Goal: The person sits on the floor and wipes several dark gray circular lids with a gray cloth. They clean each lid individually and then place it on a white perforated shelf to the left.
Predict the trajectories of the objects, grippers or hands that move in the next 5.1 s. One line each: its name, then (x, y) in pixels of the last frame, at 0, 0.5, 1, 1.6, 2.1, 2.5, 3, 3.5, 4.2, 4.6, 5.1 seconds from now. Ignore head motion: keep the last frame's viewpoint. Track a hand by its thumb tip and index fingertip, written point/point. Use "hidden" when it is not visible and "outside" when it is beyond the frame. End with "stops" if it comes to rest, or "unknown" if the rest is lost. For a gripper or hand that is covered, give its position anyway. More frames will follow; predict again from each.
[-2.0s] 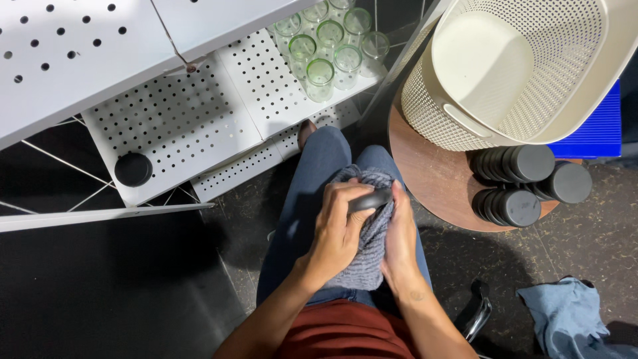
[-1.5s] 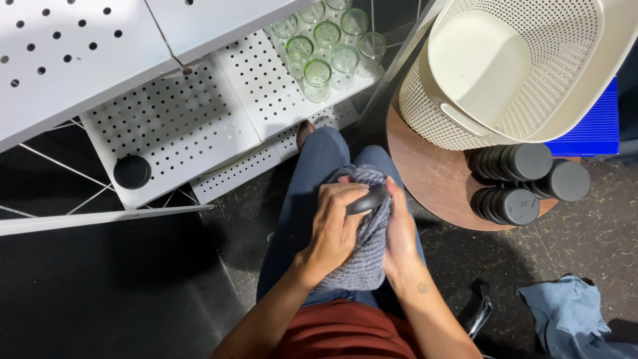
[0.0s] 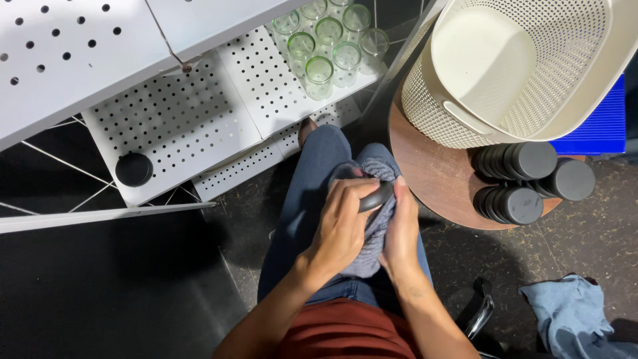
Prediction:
dark gray round lid: (375, 196) (374, 196) (372, 196) (373, 187) (352, 193) (249, 190) (122, 182) (120, 174) (127, 178) (128, 171) (128, 171)
gray striped cloth: (371, 234) (372, 229) (371, 235) (353, 260) (299, 227) stops
left hand: (376, 205)/(379, 194) (371, 202)/(375, 193) (373, 202)/(374, 193) (377, 200)/(374, 181) (331, 187)/(335, 168) (241, 205)/(232, 173) (141, 212)/(105, 191) (134, 191)/(96, 180) (139, 195)/(106, 182) (172, 197)/(133, 189) (393, 200)/(403, 162)
right hand: (399, 192)/(382, 185) (396, 195)/(381, 187) (395, 187)/(380, 179) (372, 209)/(356, 208) (349, 227)/(381, 175) (263, 222)/(267, 166) (144, 203)/(131, 162) (145, 181)/(134, 157) (144, 198)/(150, 175) (171, 192)/(168, 161) (391, 203)/(411, 171)

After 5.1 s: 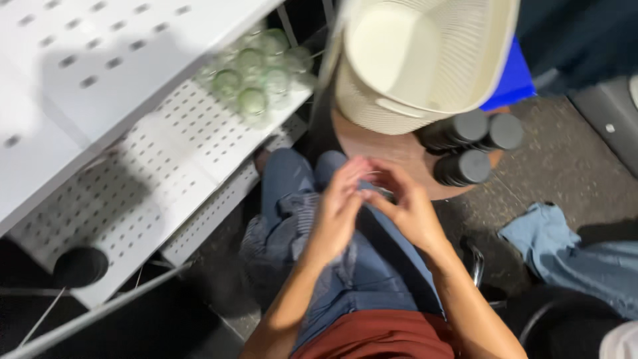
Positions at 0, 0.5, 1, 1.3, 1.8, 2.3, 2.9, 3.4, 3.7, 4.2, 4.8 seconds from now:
dark gray round lid: (475, 167) (473, 162) (470, 165) (370, 190) (225, 254) (274, 227) (285, 203) stops
gray striped cloth: (284, 244) (284, 244) (284, 244) (284, 244) (297, 262) (318, 211) (335, 219) (333, 212) (333, 218) (334, 216) (328, 212)
left hand: (361, 199)/(357, 160) (452, 183)/(451, 156) (446, 173)/(442, 153) (343, 179)/(360, 167) (201, 261)/(204, 229) (248, 228)/(277, 199) (265, 202)/(283, 180) (264, 199)/(285, 181) (261, 202)/(280, 181) (265, 203)/(282, 182) (266, 203)/(285, 180)
right hand: (361, 202)/(367, 165) (452, 184)/(490, 166) (442, 187)/(486, 162) (358, 222)/(385, 172) (274, 257)/(287, 247) (296, 253)/(291, 240) (307, 241)/(299, 228) (304, 223)/(297, 208) (309, 240)/(300, 228) (316, 235)/(307, 221) (304, 231)/(292, 220)

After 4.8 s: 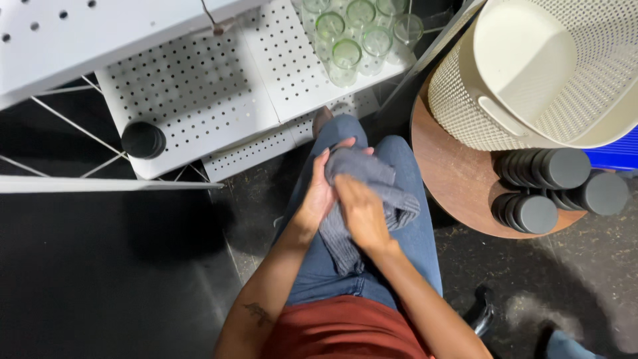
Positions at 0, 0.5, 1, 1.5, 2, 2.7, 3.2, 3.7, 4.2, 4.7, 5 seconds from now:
dark gray round lid: (343, 165) (347, 160) (341, 159) (343, 159) (355, 171) (377, 190) (382, 195) (389, 200) (386, 198) (382, 200) hidden
gray striped cloth: (373, 194) (376, 196) (370, 196) (372, 193) (375, 190) (384, 194) (377, 202) (381, 208) (379, 204) (380, 208) (375, 195)
left hand: (328, 155)/(354, 143) (338, 156)/(357, 146) (323, 148)/(352, 140) (326, 150)/(354, 140) (334, 154)/(361, 146) (379, 199)/(387, 185) (376, 202)/(387, 193) (389, 205)/(393, 194) (385, 204)/(388, 195) (383, 207)/(387, 196) (386, 211)/(389, 197)
right hand: (346, 199)/(340, 184) (347, 208)/(340, 193) (336, 209)/(329, 193) (342, 207)/(333, 191) (349, 194)/(339, 179) (401, 182)/(386, 175) (404, 191)/(383, 181) (411, 192)/(393, 180) (407, 195)/(387, 189) (404, 190)/(384, 181) (401, 192)/(390, 179)

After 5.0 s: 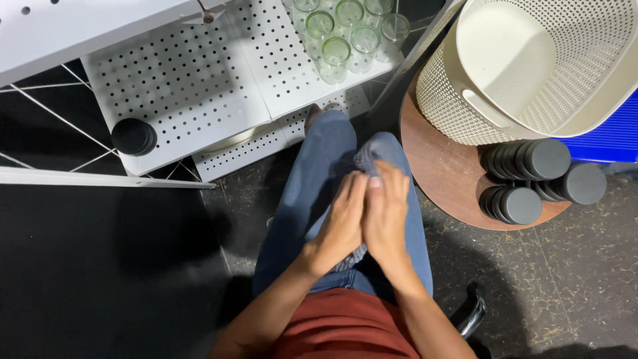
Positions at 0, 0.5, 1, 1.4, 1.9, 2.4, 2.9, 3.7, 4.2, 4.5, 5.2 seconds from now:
dark gray round lid: hidden hidden hidden (342, 200) (346, 203) (312, 182) (316, 176) (310, 178) (315, 187) (319, 193) (309, 210)
gray striped cloth: (365, 189) (367, 182) (357, 182) (355, 175) (353, 180) (369, 212) (352, 194) (352, 203) (347, 182) (357, 185) (366, 233)
left hand: (374, 200)/(377, 185) (362, 203)/(368, 190) (355, 206)/(360, 190) (355, 204)/(357, 191) (356, 206)/(361, 194) (301, 171)/(303, 168) (297, 172)/(323, 150) (289, 168)/(309, 150) (314, 166)/(343, 157) (307, 169)/(339, 162) (306, 196)/(318, 204)
right hand: (389, 181)/(378, 170) (370, 187)/(362, 178) (369, 184)/(357, 184) (365, 183)/(354, 182) (377, 183)/(364, 191) (396, 203)/(391, 194) (323, 228)/(324, 212) (342, 238)/(336, 228) (321, 216)/(325, 182) (333, 212)/(343, 180) (345, 221)/(348, 198)

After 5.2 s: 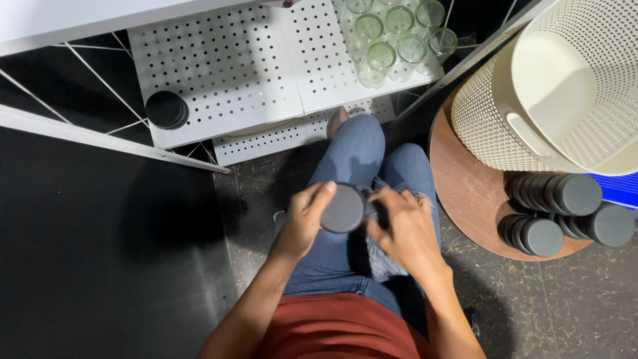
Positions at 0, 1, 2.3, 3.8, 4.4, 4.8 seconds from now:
dark gray round lid: (341, 207) (181, 122) (163, 102) (154, 105) stops
dark gray round lid: (544, 238) hidden hidden (559, 238) (521, 213) (345, 173)
gray striped cloth: (387, 239) (381, 208) stops
left hand: (336, 193)/(345, 203) (187, 144)/(150, 124) (177, 123)/(128, 104) (515, 239)/(531, 219) (508, 187)/(505, 189) (318, 151)/(347, 146)
right hand: (370, 224)/(377, 201) (192, 145)/(182, 109) (180, 117)/(153, 78) (509, 242)/(554, 245) (464, 227)/(528, 203) (411, 213)/(436, 195)

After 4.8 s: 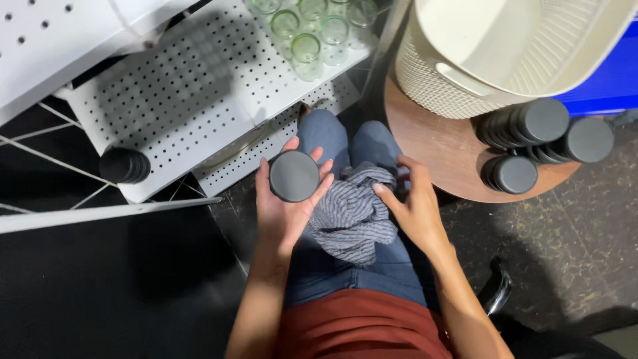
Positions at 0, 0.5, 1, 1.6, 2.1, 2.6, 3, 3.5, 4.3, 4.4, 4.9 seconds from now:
dark gray round lid: (294, 176) (297, 182) hidden hidden hidden hidden hidden (300, 211) (279, 199) hidden hidden
gray striped cloth: (353, 212) (361, 240) (345, 197) (357, 205) (342, 200) (338, 189) (328, 198) (342, 187) (328, 190) (329, 186) (328, 174)
left hand: (265, 161)/(297, 146) (273, 168)/(306, 157) (296, 182)/(314, 150) (297, 192)/(304, 158) (292, 195)/(285, 157) (289, 225)/(288, 180) (253, 220)/(268, 173) (309, 210)/(311, 177) (256, 191)/(299, 154) (278, 193)/(314, 170) (276, 200)/(311, 174)
right hand: (380, 192)/(402, 166) (404, 295)/(424, 282) (335, 205)/(331, 168) (335, 220)/(332, 198) (324, 234)/(306, 213) (319, 221)/(315, 189) (311, 244)/(295, 222) (328, 205)/(316, 178) (305, 256)/(298, 240) (307, 243)/(301, 227) (307, 235)/(298, 212)

